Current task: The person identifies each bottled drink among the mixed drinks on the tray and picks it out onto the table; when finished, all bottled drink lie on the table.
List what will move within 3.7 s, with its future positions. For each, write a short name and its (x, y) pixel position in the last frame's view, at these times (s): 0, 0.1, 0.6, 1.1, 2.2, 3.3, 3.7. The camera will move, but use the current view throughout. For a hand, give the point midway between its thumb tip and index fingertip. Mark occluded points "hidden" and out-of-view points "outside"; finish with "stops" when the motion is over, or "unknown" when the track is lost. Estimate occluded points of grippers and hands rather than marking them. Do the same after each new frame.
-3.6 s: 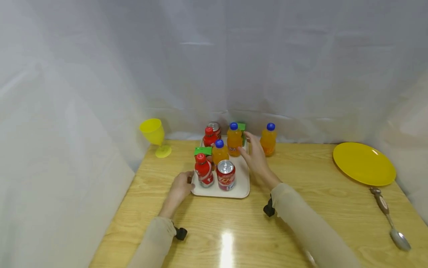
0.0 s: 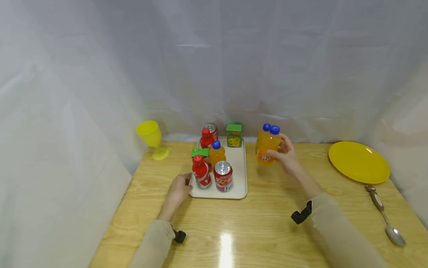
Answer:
orange soda bottle with blue cap: (270, 146) (275, 146) (289, 145) (290, 144) stops
right hand: (264, 142) (269, 142) (282, 140) (283, 137) (290, 136) (232, 154) (220, 146)

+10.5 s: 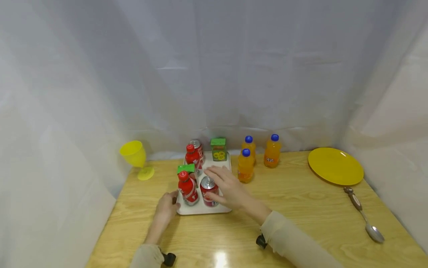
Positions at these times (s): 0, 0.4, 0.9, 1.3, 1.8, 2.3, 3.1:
red bottle with red cap: (188, 188) (188, 188) (188, 188) (187, 188) (183, 191) (179, 196) (193, 177)
right hand: (200, 181) (185, 184) (181, 180) (182, 183) (179, 190) (175, 193) (187, 171)

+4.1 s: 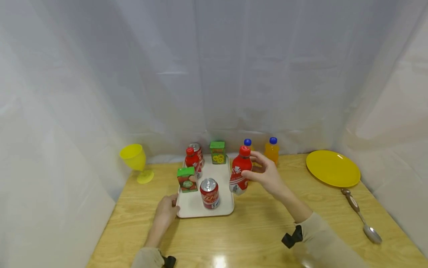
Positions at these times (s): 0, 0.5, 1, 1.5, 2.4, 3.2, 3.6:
red bottle with red cap: (241, 170) (265, 165) stops
right hand: (236, 161) (259, 157) (261, 159) (260, 159) (256, 165) (204, 172) (193, 161)

